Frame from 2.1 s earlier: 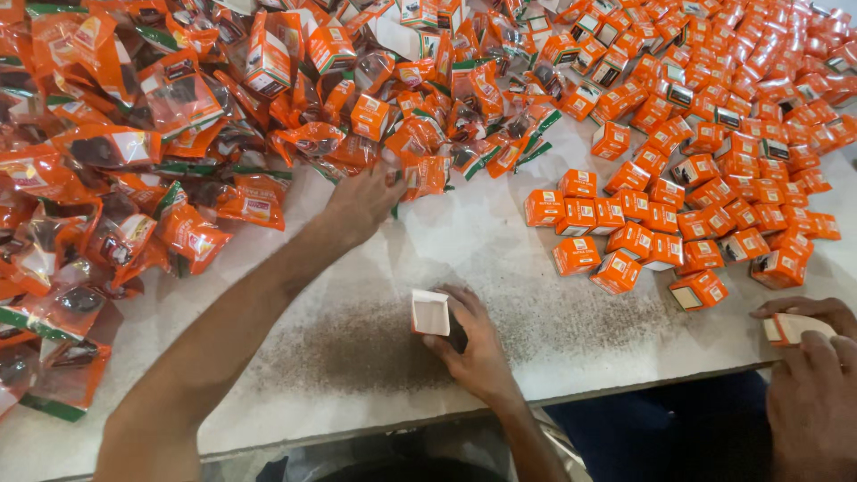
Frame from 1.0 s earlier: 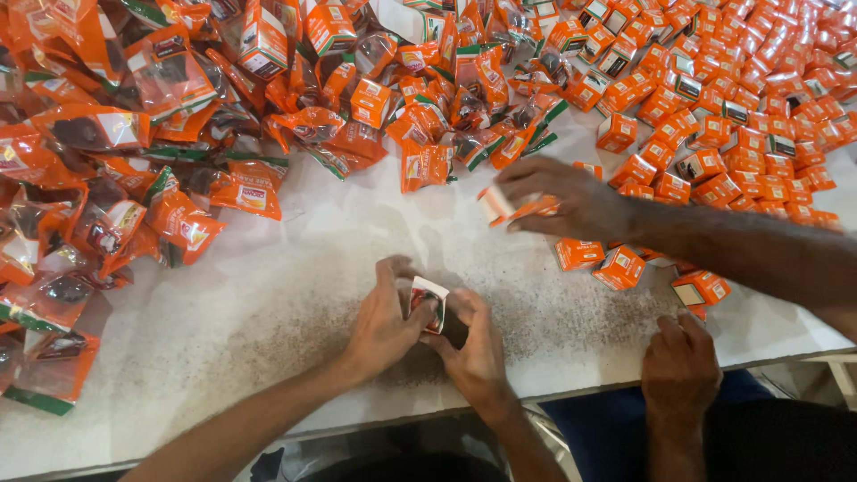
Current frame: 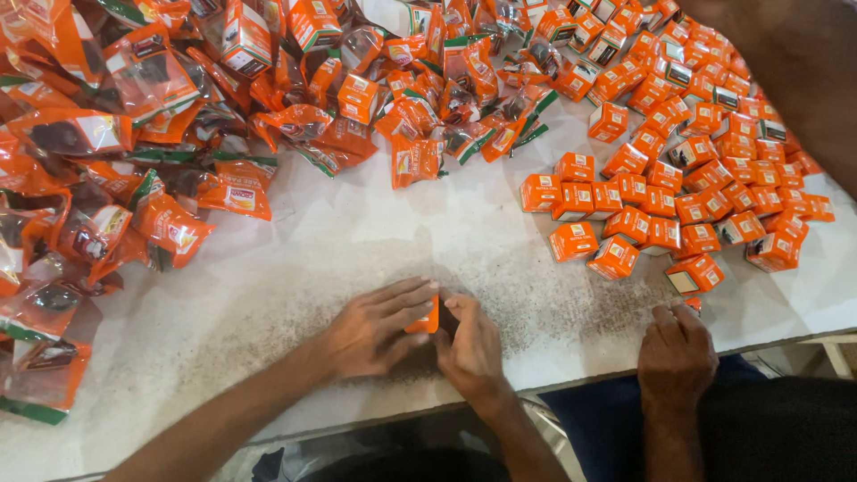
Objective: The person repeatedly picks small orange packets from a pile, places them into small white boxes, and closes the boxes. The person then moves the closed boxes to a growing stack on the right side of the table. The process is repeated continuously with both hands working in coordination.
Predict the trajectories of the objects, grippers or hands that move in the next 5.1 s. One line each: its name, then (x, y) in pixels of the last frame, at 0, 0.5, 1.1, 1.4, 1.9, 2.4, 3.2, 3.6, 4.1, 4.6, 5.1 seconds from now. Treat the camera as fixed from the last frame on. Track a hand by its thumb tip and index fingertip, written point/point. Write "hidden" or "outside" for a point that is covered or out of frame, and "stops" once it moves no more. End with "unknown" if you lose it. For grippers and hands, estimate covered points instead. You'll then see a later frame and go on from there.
small orange carton: (424, 313) (424, 309) (545, 212) stops
small orange carton: (315, 23) (315, 23) (316, 30) (467, 236) (454, 283) (442, 274) (436, 281) (433, 284) (436, 297) (438, 294) (526, 230)
orange plastic packet: (416, 161) (416, 161) (416, 161) (416, 161) (427, 166) (440, 303) (434, 282) (427, 289) hidden hidden hidden
left hand: (416, 333)/(432, 306) (399, 341)/(422, 324) (341, 40)/outside (428, 257)/(454, 231) (423, 190)/(436, 161) (417, 315)/(433, 297) (427, 286)/(421, 264) (416, 282)/(429, 280) (429, 314)/(442, 289) (421, 323)/(436, 311) (358, 105)/(368, 65)
right hand: (433, 326)/(450, 299) (427, 328)/(441, 284) (472, 290)/(508, 244) (465, 301)/(500, 251) (448, 309)/(468, 266) (448, 319)/(454, 278) (438, 311)/(458, 273) (444, 313)/(441, 276) (442, 314)/(455, 285) (439, 315)/(460, 276) (471, 276)/(508, 229)

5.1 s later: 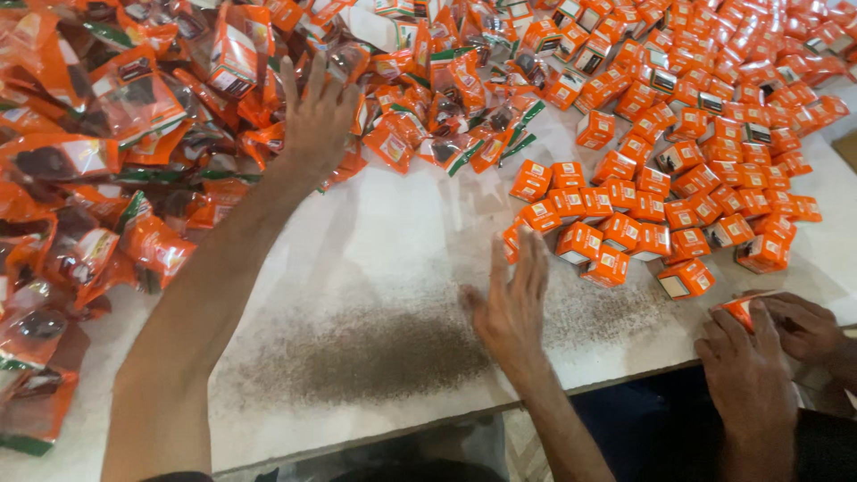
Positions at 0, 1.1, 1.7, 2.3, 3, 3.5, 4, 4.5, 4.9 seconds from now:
small orange carton: (517, 240) (587, 198) stops
small orange carton: hidden hidden hidden (447, 131) (463, 293) (423, 315) (425, 329) (415, 324) (417, 330)
orange plastic packet: (391, 142) (391, 142) (391, 142) (391, 142) (405, 281) (350, 303) (424, 344) (414, 327) (414, 332)
left hand: (348, 119)/(357, 80) outside (417, 119)/(408, 91) (363, 204)/(366, 159) (397, 315)/(415, 272) (365, 319)/(352, 300) (418, 362)/(431, 336) (418, 330)/(414, 314) (420, 320)/(415, 316)
right hand: (466, 285)/(500, 238) (527, 239)/(543, 199) (478, 253)/(506, 198) (426, 164)/(453, 131) (452, 316)/(461, 270) (419, 343)/(437, 298) (424, 357)/(432, 317) (423, 355)/(442, 314) (428, 356)/(435, 317)

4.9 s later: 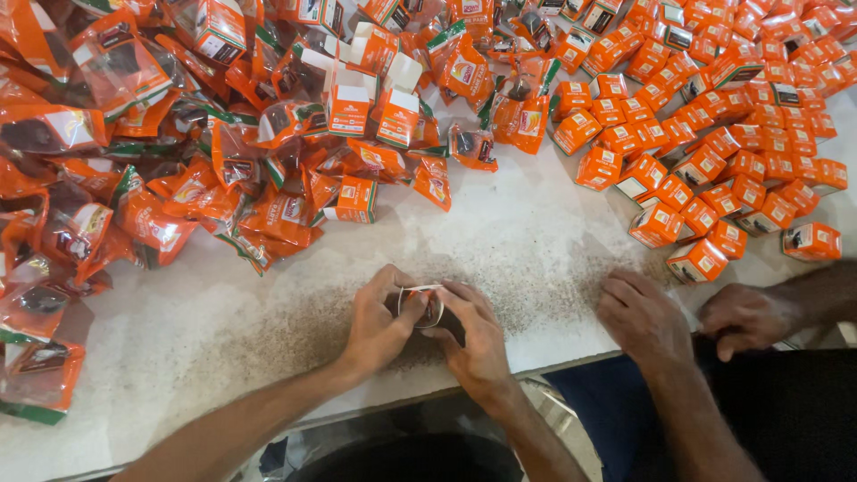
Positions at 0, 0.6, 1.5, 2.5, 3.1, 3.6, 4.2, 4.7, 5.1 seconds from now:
small orange carton: (420, 305) (425, 305) (430, 313) (429, 312) (564, 213) stops
small orange carton: (348, 106) (348, 106) (348, 106) (348, 106) (461, 287) (450, 294) (440, 299) (434, 286) (429, 289)
orange plastic packet: (431, 181) (431, 181) (431, 181) (431, 181) (431, 181) (438, 190) (408, 280) (424, 295) (425, 300)
left hand: (423, 295)/(418, 291) (424, 299)/(426, 291) (412, 332)/(423, 316) (401, 337)/(413, 308) (419, 273)/(457, 259) (434, 215)/(442, 183) (410, 309)/(410, 278) (422, 320)/(432, 293) (428, 305)/(419, 265)
right hand: (433, 331)/(438, 292) (432, 328)/(433, 303) (432, 329)/(456, 300) (444, 320)/(443, 270) (467, 304)/(489, 251) (444, 316)/(461, 276) (429, 323)/(440, 284) (423, 322)/(436, 284) (420, 323)/(431, 286)

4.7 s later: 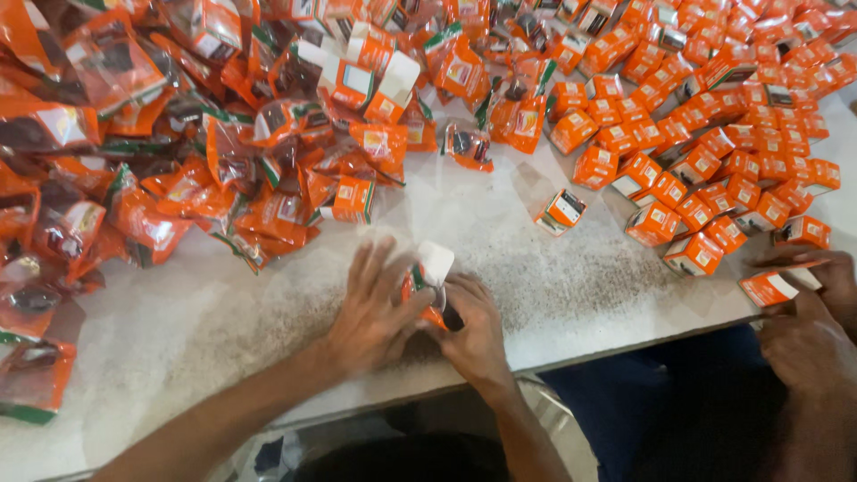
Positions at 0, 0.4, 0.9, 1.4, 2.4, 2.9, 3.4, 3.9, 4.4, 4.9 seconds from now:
small orange carton: (431, 285) (425, 288) (419, 287) (421, 296) (440, 282) (546, 203) stops
small orange carton: (349, 82) (349, 82) (349, 82) (349, 82) (349, 82) (358, 79) (414, 290) (420, 290) (424, 280) (421, 290)
orange plastic packet: hidden hidden hidden hidden hidden hidden (294, 227) (255, 177) (420, 292) (413, 293)
left hand: (419, 320)/(429, 293) (425, 304)/(416, 265) (427, 294)/(429, 275) (421, 289)/(424, 279) (403, 300)/(416, 276) (366, 99)/(365, 70) (290, 245)/(291, 194) (275, 214)/(250, 163) (405, 317)/(423, 299) (413, 295)/(407, 272)
right hand: (420, 322)/(433, 284) (417, 323)/(428, 285) (422, 319)/(436, 282) (424, 319)/(431, 293) (450, 297)/(477, 251) (457, 280)/(510, 237) (411, 316)/(429, 272) (411, 322)/(436, 278) (418, 316)/(434, 288) (413, 321)/(436, 285)

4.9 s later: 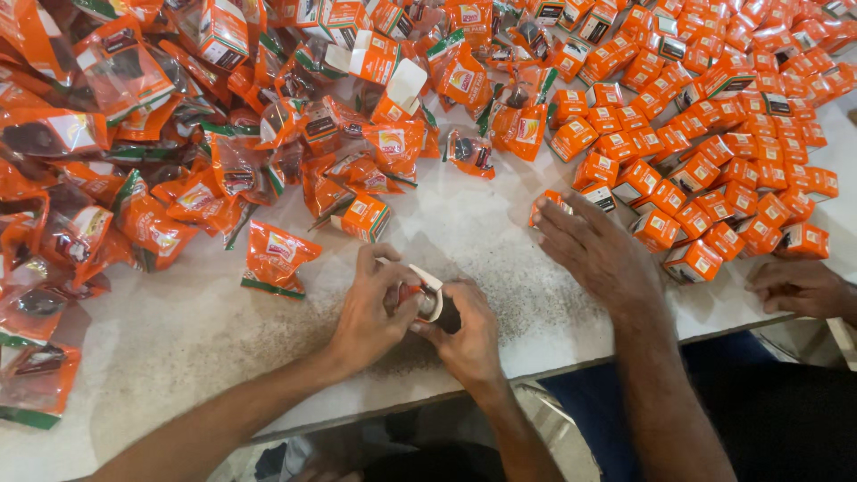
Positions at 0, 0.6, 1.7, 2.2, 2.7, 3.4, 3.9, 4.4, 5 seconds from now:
small orange carton: (423, 295) (417, 293) (419, 300) (570, 250) stops
small orange carton: (364, 217) (364, 217) (364, 217) (382, 239) (420, 288) (427, 296) (420, 293) (413, 290) (419, 298)
orange plastic packet: (277, 258) (277, 258) (277, 258) (277, 258) (253, 252) (420, 299) (420, 298) (404, 287) hidden
left hand: (415, 299)/(410, 276) (396, 287)/(411, 280) (393, 330)/(411, 315) (398, 263)/(387, 229) (263, 295)/(264, 251) (402, 321)/(405, 301) (414, 300)/(413, 272) (408, 297)/(402, 289) (404, 313)/(424, 289)
right hand: (414, 325)/(438, 289) (420, 321)/(428, 290) (422, 320)/(450, 284) (437, 303)/(482, 251) (422, 316)/(441, 272) (426, 322)/(432, 282) (413, 323)/(434, 285) (422, 320)/(422, 284) (427, 318)/(433, 288)

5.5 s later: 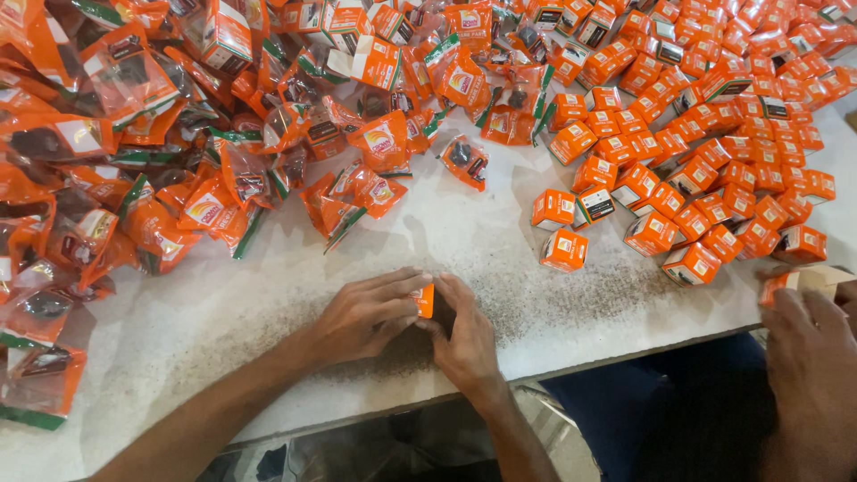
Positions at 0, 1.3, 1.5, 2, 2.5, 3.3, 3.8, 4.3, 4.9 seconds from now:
small orange carton: (423, 300) (540, 229) stops
small orange carton: hidden (440, 298) (433, 302) (422, 306) (424, 302) (425, 289) (417, 289) (418, 297) (423, 304)
orange plastic packet: (331, 214) (331, 214) (331, 214) (336, 230) (423, 315) (429, 311) (412, 298) hidden hidden
left hand: (412, 323)/(412, 307) (416, 301)/(417, 263) (396, 297)/(399, 274) (345, 248)/(337, 211) (408, 346)/(418, 334) (421, 302)/(419, 286) (415, 291)/(412, 276) (411, 296)/(420, 282) (406, 329)/(414, 314)
right hand: (421, 320)/(446, 273) (452, 317)/(449, 287) (435, 318)/(440, 273) (401, 334)/(432, 282) (422, 325)/(431, 290) (418, 327)/(440, 283) (418, 325)/(430, 290) (420, 324)/(424, 297) (423, 322)/(448, 294)

